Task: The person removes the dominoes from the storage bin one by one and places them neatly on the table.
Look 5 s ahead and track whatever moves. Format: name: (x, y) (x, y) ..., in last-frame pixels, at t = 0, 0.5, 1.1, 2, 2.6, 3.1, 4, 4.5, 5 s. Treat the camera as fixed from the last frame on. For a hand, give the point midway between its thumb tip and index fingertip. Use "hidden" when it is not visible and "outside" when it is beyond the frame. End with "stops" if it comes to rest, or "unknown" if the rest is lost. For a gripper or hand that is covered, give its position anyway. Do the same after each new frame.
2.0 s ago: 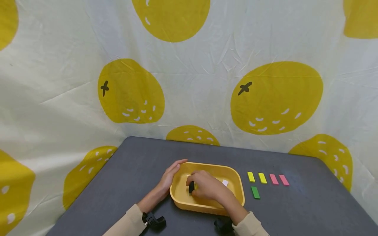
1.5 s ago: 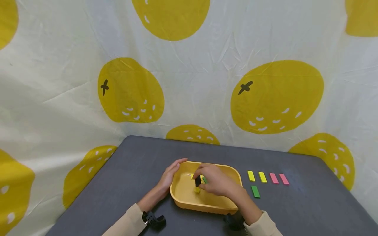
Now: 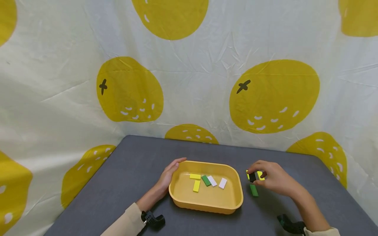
black domino: (252, 177) (265, 182) (266, 191) stops
right hand: (254, 181) (267, 186) (271, 193) (271, 195) (271, 194) (271, 194) (237, 175) (203, 177) (196, 181)

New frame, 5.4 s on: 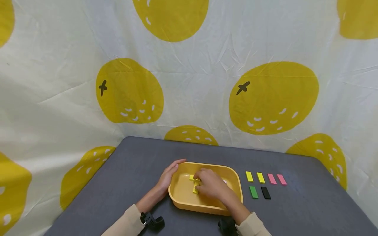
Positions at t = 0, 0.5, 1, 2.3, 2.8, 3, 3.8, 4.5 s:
right hand: (199, 185) (198, 189) (197, 190) (199, 197) (199, 197) (199, 196) (200, 191) (202, 188)

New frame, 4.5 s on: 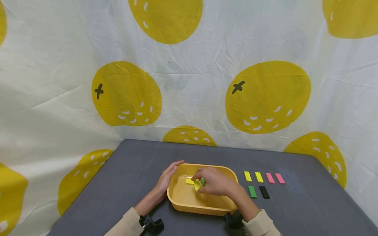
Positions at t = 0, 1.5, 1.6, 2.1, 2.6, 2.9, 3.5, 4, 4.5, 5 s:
yellow domino: (197, 185) (235, 176) (239, 176) (250, 176) (264, 176) (271, 177) (276, 185) (277, 190) stops
right hand: (199, 188) (236, 179) (239, 179) (250, 179) (265, 178) (273, 179) (279, 187) (281, 191) stops

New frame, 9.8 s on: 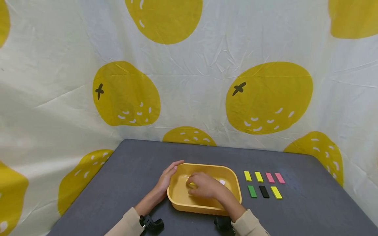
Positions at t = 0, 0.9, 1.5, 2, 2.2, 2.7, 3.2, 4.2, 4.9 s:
yellow domino: (192, 185) (189, 192) (191, 191) (192, 190) (192, 191) (192, 190) (193, 187) (198, 182) (212, 176)
right hand: (192, 190) (192, 196) (193, 197) (194, 197) (194, 197) (194, 195) (195, 192) (199, 186) (214, 180)

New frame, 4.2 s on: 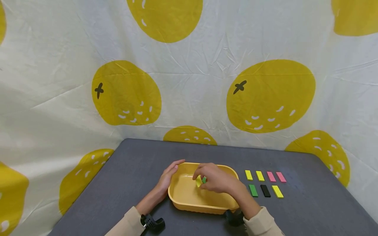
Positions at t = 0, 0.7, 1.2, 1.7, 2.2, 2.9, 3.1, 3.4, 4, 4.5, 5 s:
yellow domino: (199, 182) (213, 175) (230, 172) (246, 172) (261, 172) (285, 179) (288, 183) (290, 187) (290, 192) stops
right hand: (201, 186) (215, 179) (231, 176) (247, 176) (263, 176) (288, 180) (292, 184) (294, 188) (294, 194) (293, 192) (298, 187)

